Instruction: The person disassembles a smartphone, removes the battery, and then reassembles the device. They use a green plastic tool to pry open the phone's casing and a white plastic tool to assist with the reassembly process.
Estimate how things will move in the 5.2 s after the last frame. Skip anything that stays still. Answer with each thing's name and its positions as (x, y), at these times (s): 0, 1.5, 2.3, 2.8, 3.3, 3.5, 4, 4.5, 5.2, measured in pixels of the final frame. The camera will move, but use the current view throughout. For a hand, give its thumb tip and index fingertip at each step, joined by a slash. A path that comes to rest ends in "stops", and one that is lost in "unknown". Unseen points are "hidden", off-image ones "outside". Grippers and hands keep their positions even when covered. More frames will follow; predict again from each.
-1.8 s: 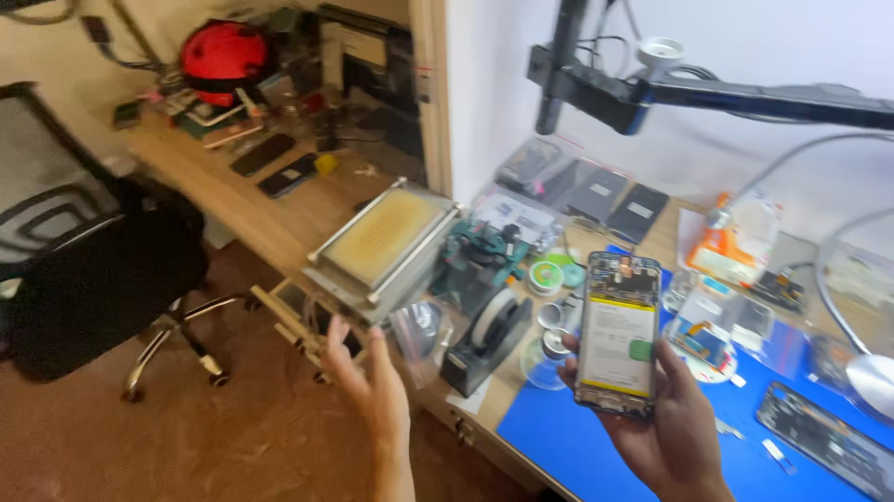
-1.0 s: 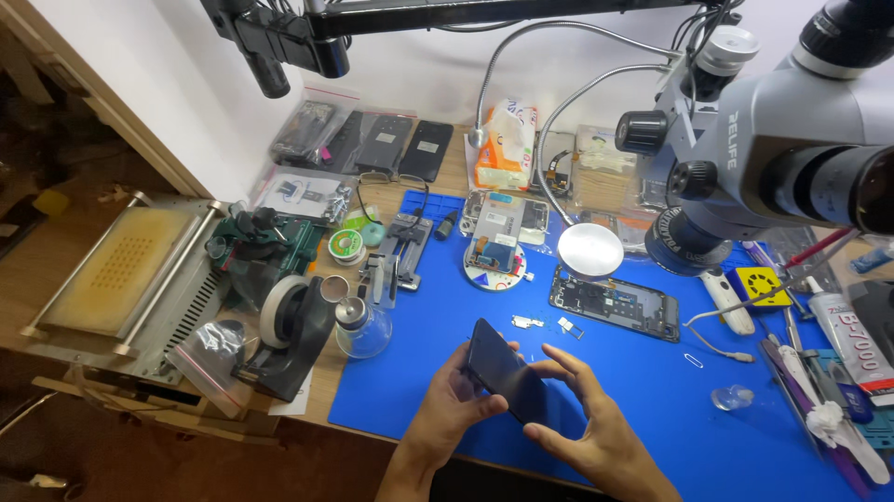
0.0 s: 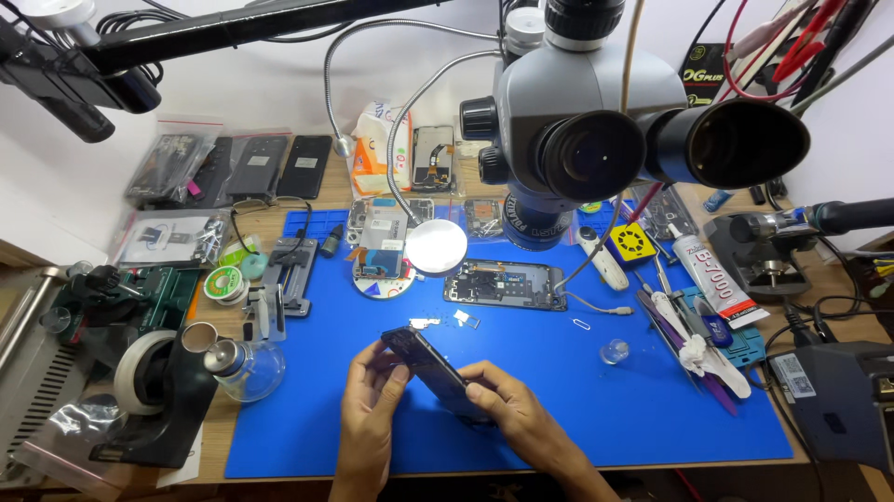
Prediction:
opened black smartphone: (436, 376) (469, 407) (481, 411) (481, 406) (478, 406) (480, 405) (486, 407) (492, 409) (463, 376)
silver phone battery with yellow edges: hidden (480, 407) (486, 410) (489, 407) (487, 406) (491, 406) (495, 409) (497, 409) (475, 379)
left hand: (401, 377)/(391, 346) (430, 398)/(431, 377) (470, 422)/(467, 413) (475, 421)/(478, 389) (477, 418)/(474, 407) (481, 424)/(475, 407) (489, 447)/(483, 381) (497, 440)/(497, 379) (474, 359)/(460, 367)
right hand: (471, 395)/(453, 392) (503, 408)/(507, 412) (492, 390)/(500, 393) (497, 398)/(491, 390) (490, 378)/(503, 386) (494, 374)/(500, 372) (492, 378)/(501, 375) (512, 396)/(514, 380) (489, 352)/(488, 344)

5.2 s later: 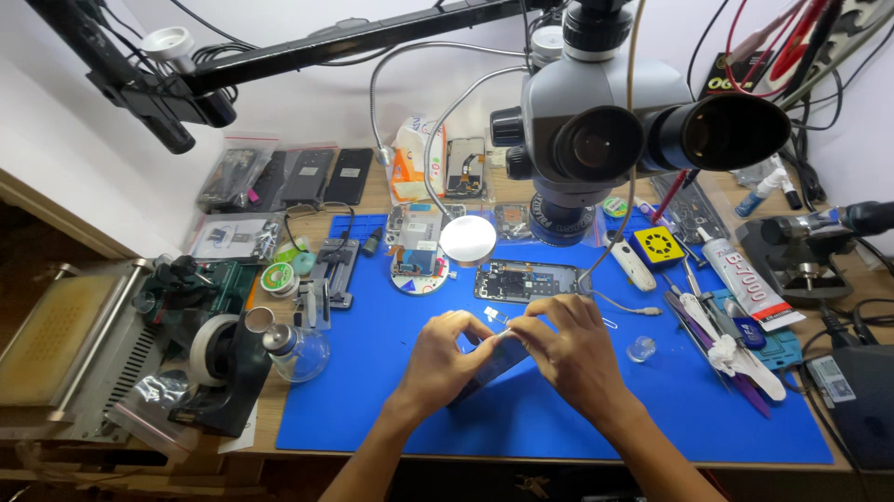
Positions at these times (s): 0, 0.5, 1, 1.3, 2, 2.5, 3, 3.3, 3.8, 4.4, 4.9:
opened black smartphone: (490, 363) (479, 350) (451, 384) (456, 384) (467, 379) (476, 384) (483, 392) (483, 390) (486, 394) (467, 397) (481, 394)
silver phone battery with yellow edges: (502, 368) (484, 342) hidden hidden hidden hidden hidden hidden hidden (499, 379) (525, 366)
left hand: (501, 347)/(488, 355) (460, 359)/(461, 368) (463, 383)/(428, 333) (469, 390)/(441, 329) (482, 392)/(453, 328) (500, 395)/(471, 324) (496, 364)/(493, 350) (497, 361)/(503, 358) (498, 362)/(504, 356) (473, 358)/(485, 372) (464, 362)/(504, 355)
right hand: (516, 340)/(514, 332) (474, 364)/(478, 361) (462, 402)/(472, 402) (474, 401)/(486, 405) (481, 396)/(497, 403) (489, 407)/(483, 394) (489, 381)/(492, 406) (491, 378)/(504, 402) (497, 379)/(513, 405) (516, 373)/(485, 383) (538, 373)/(572, 380)

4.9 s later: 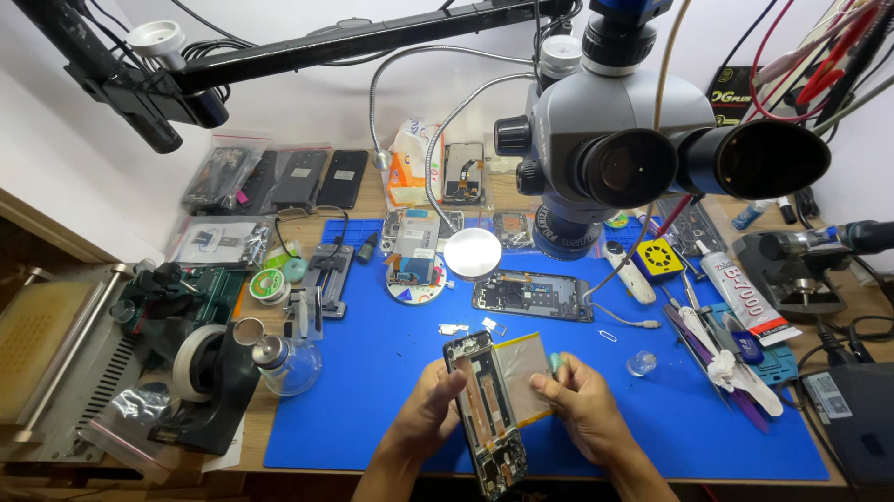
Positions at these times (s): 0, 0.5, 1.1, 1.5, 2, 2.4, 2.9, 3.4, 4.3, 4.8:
opened black smartphone: (483, 413) (525, 435) (566, 431) (525, 431) (507, 434) stops
silver phone battery with yellow edges: (524, 379) (538, 391) (570, 404) (604, 386) (583, 396) (555, 421) (500, 360) (456, 343) (484, 362) (466, 358)
purple toothbrush: (717, 368) (717, 368) (717, 368) (717, 368) (717, 368) (717, 368) (727, 380) (773, 385) (528, 394) (530, 391)
left hand: (467, 381)/(506, 371) (505, 389)/(527, 375) (526, 364)/(536, 371) (513, 376)/(512, 344) (534, 378)/(537, 350) (545, 416)/(550, 417) (495, 382)/(503, 361) (450, 358)/(455, 333) (454, 367)/(490, 360) (424, 362)/(474, 346)
right hand: (537, 387)/(571, 395) (523, 417)/(533, 360) (557, 420)/(540, 391) (605, 399)/(594, 369) (594, 397)/(581, 391) (559, 409)/(546, 414) (742, 419)/(757, 406) (778, 411)/(785, 395) (489, 397)/(485, 366) (495, 390)/(495, 355)

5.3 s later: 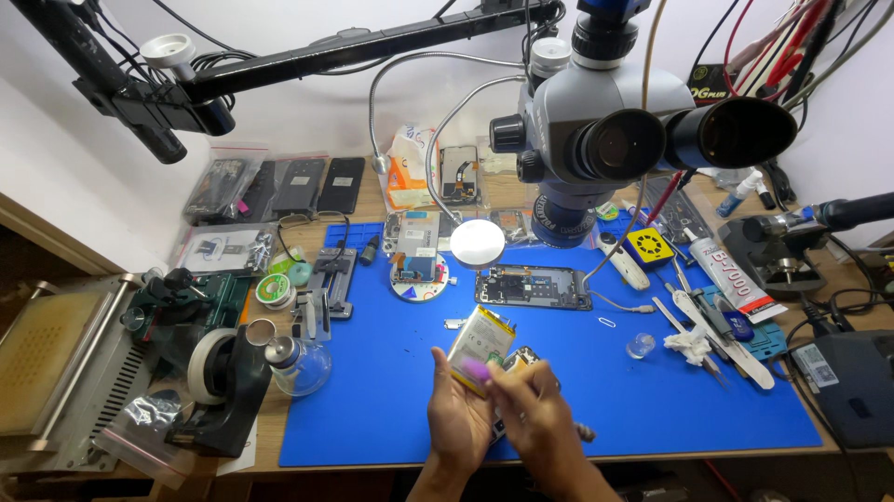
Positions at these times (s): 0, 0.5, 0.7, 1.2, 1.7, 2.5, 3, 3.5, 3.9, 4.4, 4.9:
silver phone battery with yellow edges: (479, 350) (480, 352) (478, 354) (475, 363) (473, 348) (466, 353) (478, 350) (484, 374) (481, 367) (485, 376) (471, 373)
purple toothbrush: (525, 400) (505, 399) (505, 401) (524, 366) (507, 399) (534, 403) (553, 397) (561, 362) (534, 398) (532, 375) (540, 381)
left hand: (434, 359)/(484, 339) (421, 371)/(494, 349) (422, 371)/(494, 348) (452, 367)/(487, 348) (423, 363)/(485, 343) (437, 384)/(458, 330) (479, 358)/(493, 335) (467, 353)/(492, 342) (462, 347)/(499, 339) (432, 342)/(506, 341) (465, 352)/(487, 339)
right hand: (494, 403)/(491, 373) (469, 402)/(465, 377) (468, 401)/(465, 377) (493, 354)/(494, 334) (474, 403)/(472, 377) (499, 392)/(507, 355) (509, 382)/(498, 367) (520, 364)/(519, 342) (502, 411)/(491, 400) (494, 378)/(491, 367) (504, 383)/(501, 368)

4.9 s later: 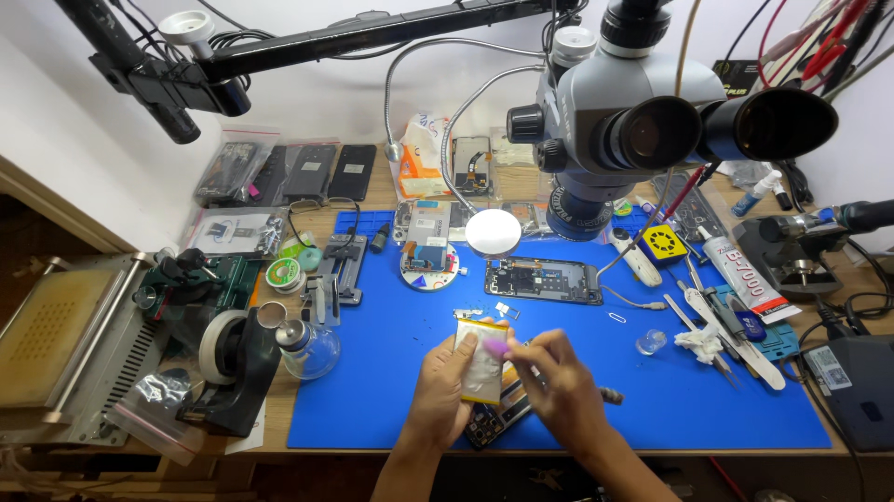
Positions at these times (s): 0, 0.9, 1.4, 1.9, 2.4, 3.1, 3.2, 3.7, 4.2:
silver phone battery with yellow edges: (481, 361) (484, 359) (498, 367) (480, 362) (497, 356) (433, 321) (419, 316) (511, 289) (557, 271)
purple toothbrush: (550, 371) (536, 381) (539, 366) (570, 354) (630, 346) stops
left hand: (475, 340)/(497, 328) (446, 333)/(501, 331) (466, 343)/(506, 331) (477, 344)/(496, 329) (487, 346)/(489, 332) (422, 326)/(433, 328) (400, 317)/(409, 309) (458, 327)/(451, 303) (479, 372)/(479, 349)
right hand: (513, 372)/(511, 357) (503, 391)/(494, 384) (504, 363)/(503, 349) (537, 346)/(535, 328) (564, 373)/(553, 352) (504, 385)/(502, 351) (515, 375)/(517, 341) (505, 322)/(525, 281) (541, 297)/(563, 279)

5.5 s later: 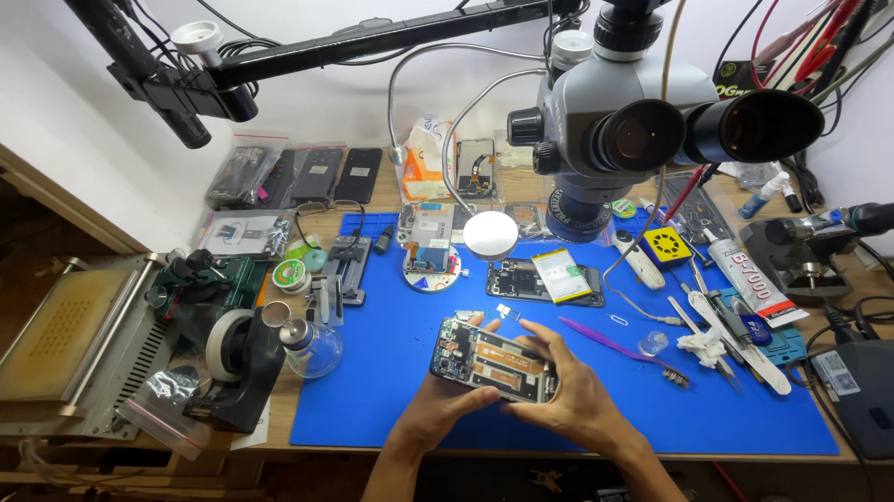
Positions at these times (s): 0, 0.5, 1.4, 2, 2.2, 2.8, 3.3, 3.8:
opened black smartphone: (493, 363) (476, 352) (480, 357) (478, 357) (479, 363) (513, 389) stops
left hand: (498, 397)/(484, 324) (485, 395)/(469, 323) (497, 390)/(468, 331) (500, 389)/(466, 337) (493, 401)/(460, 343) (491, 421)/(487, 357) (498, 419)/(492, 370) (497, 422)/(492, 368)
right hand: (506, 423)/(523, 331) (540, 380)/(536, 376) (494, 377)/(496, 383) (497, 374)/(496, 374) (493, 377)/(489, 381) (500, 419)/(498, 388) (503, 404)/(507, 403) (536, 400)/(546, 364)

